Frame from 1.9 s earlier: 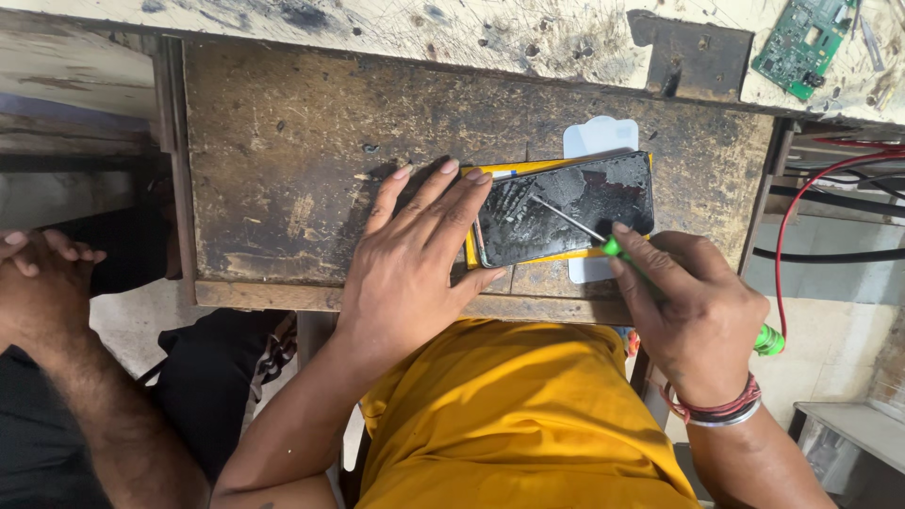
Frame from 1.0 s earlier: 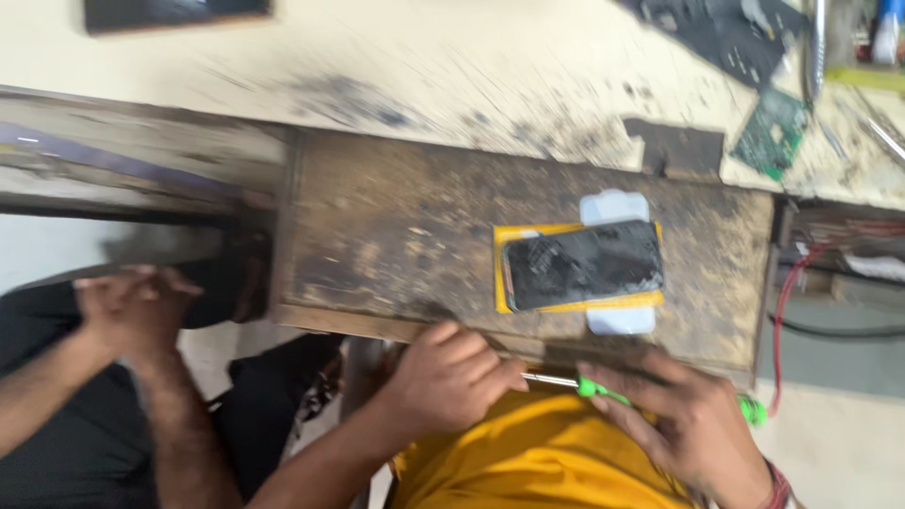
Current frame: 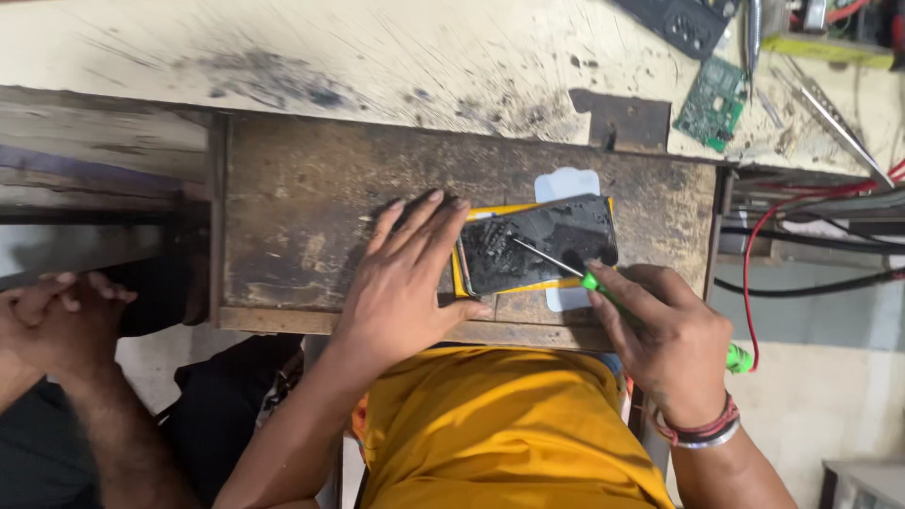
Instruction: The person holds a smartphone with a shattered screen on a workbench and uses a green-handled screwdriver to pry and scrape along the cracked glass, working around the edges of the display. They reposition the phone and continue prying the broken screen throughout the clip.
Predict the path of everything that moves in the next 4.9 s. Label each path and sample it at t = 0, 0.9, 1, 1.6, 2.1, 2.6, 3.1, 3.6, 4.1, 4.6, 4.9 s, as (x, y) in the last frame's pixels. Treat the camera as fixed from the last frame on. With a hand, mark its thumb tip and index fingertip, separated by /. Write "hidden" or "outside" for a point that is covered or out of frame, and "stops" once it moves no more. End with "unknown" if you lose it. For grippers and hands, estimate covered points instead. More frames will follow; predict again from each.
green-handled screwdriver tool: (626, 303) (616, 311) (616, 309) (617, 308) (615, 301) (618, 296) (616, 294) (610, 293) (577, 338) (624, 306) (620, 295)
left hand: (487, 313)/(462, 204) (489, 313)/(474, 218) (489, 313)/(473, 218) (489, 313)/(473, 218) (485, 310)/(469, 214) (483, 307)/(467, 210) (480, 304)/(464, 208) (480, 306)/(463, 206) (474, 321)/(471, 304) (394, 240)/(422, 204) (485, 301)/(462, 201)
right hand: (596, 296)/(596, 266) (582, 308)/(579, 277) (583, 306)/(580, 274) (582, 301)/(582, 269) (580, 295)/(582, 264) (581, 290)/(584, 258) (582, 289)/(586, 256) (578, 285)/(581, 253) (546, 350)/(538, 316) (594, 300)/(597, 268) (584, 286)/(583, 254)

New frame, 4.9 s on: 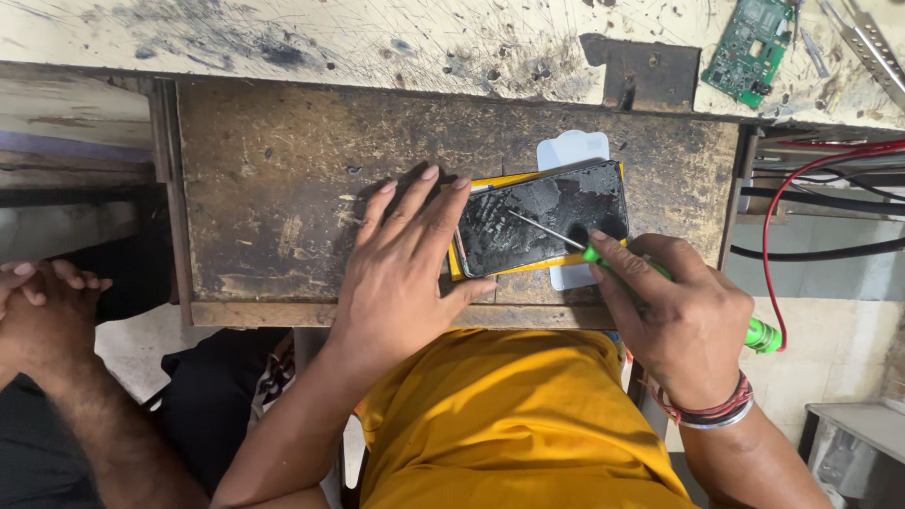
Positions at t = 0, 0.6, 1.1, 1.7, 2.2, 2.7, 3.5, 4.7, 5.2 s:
green-handled screwdriver tool: (639, 279) (641, 272) (636, 271) (636, 268) (638, 267) (638, 264) (635, 268) (644, 298) (639, 292)
left hand: (492, 290)/(462, 182) (489, 289)/(461, 183) (489, 289)/(463, 183) (491, 288)/(462, 184) (489, 288)/(463, 183) (488, 288)/(462, 184) (493, 286)/(469, 195) (402, 214)/(419, 172) (482, 278)/(456, 178)
right hand: (599, 269)/(599, 236) (599, 263)/(604, 227) (596, 262)/(597, 227) (597, 258)/(601, 224) (598, 255)/(601, 221) (600, 250)/(604, 217) (595, 258)/(601, 223) (611, 297)/(610, 262) (609, 293)/(613, 255)

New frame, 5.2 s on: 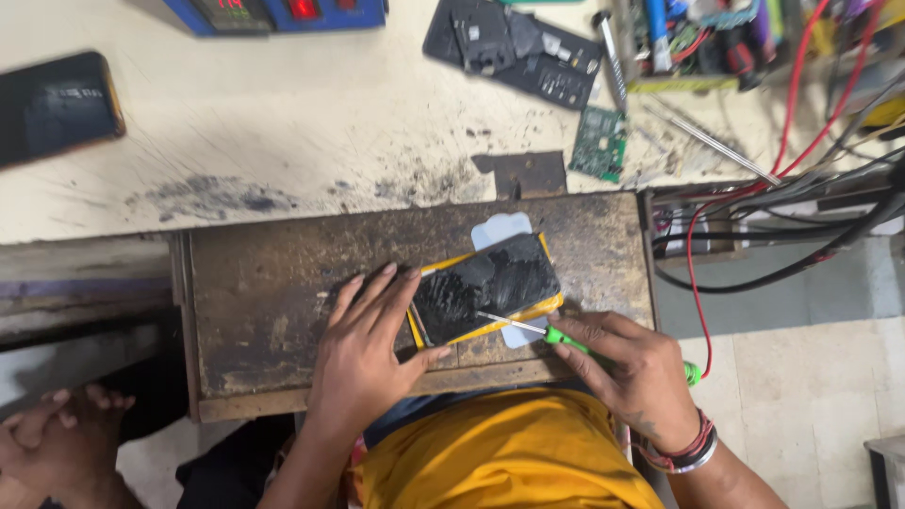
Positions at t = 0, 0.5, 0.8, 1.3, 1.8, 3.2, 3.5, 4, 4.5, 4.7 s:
green-handled screwdriver tool: (587, 345) (596, 353) (588, 366) (586, 367) (587, 366) (574, 386) (580, 376) (604, 324) (601, 333) (602, 336)
left hand: (449, 352)/(413, 271) (451, 358)/(416, 279) (452, 361)/(421, 280) (457, 357)/(425, 279) (454, 360)/(423, 280) (464, 379)/(465, 350) (447, 376)/(450, 363) (450, 339)/(430, 255) (435, 352)/(436, 272) (440, 357)/(434, 273)
right hand: (563, 350)/(558, 315) (563, 354)/(562, 321) (561, 370)/(552, 335) (559, 365)/(550, 333) (557, 361)/(550, 330) (541, 394)/(533, 360) (554, 382)/(543, 353) (569, 333)/(561, 294) (556, 339)/(564, 308) (557, 340)/(565, 309)

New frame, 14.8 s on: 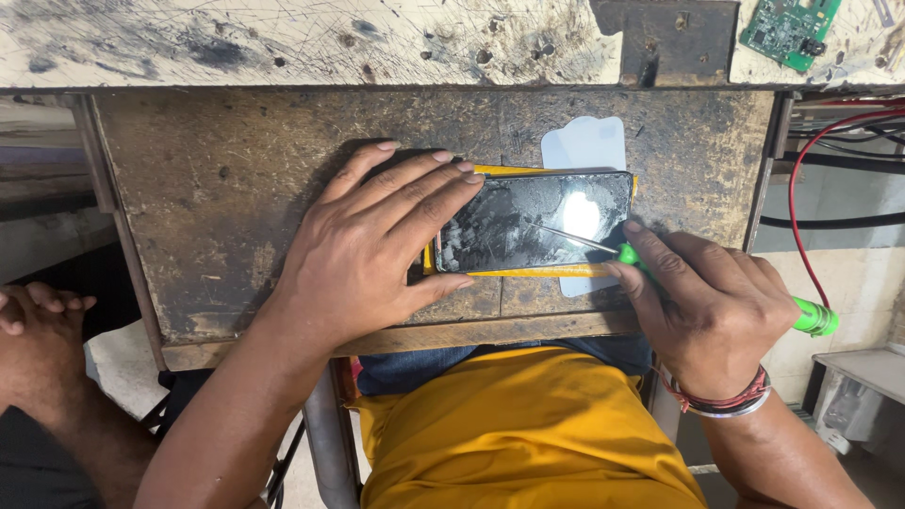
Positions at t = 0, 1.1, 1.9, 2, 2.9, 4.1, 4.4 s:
green-handled screwdriver tool: (683, 274) (681, 269) (675, 266) (676, 266) (684, 240) (726, 283) (716, 286)
smartphone with shattered screen: (533, 222) (535, 218) (532, 217) (533, 215) (522, 193) stops
flat yellow packet: (529, 222) (531, 218) (530, 216) (530, 217) (517, 199) (520, 241) (520, 241)
left hand: (469, 288)/(470, 183) (473, 285)/(476, 179) (469, 282)/(475, 177) (469, 281)/(475, 176) (437, 214)/(412, 204) unknown
right hand: (617, 265)/(635, 223) (616, 262)/(635, 222) (614, 261)/(631, 221) (612, 258)/(633, 218) (625, 226)/(651, 191) (678, 267)/(707, 240) (670, 271)/(697, 245)

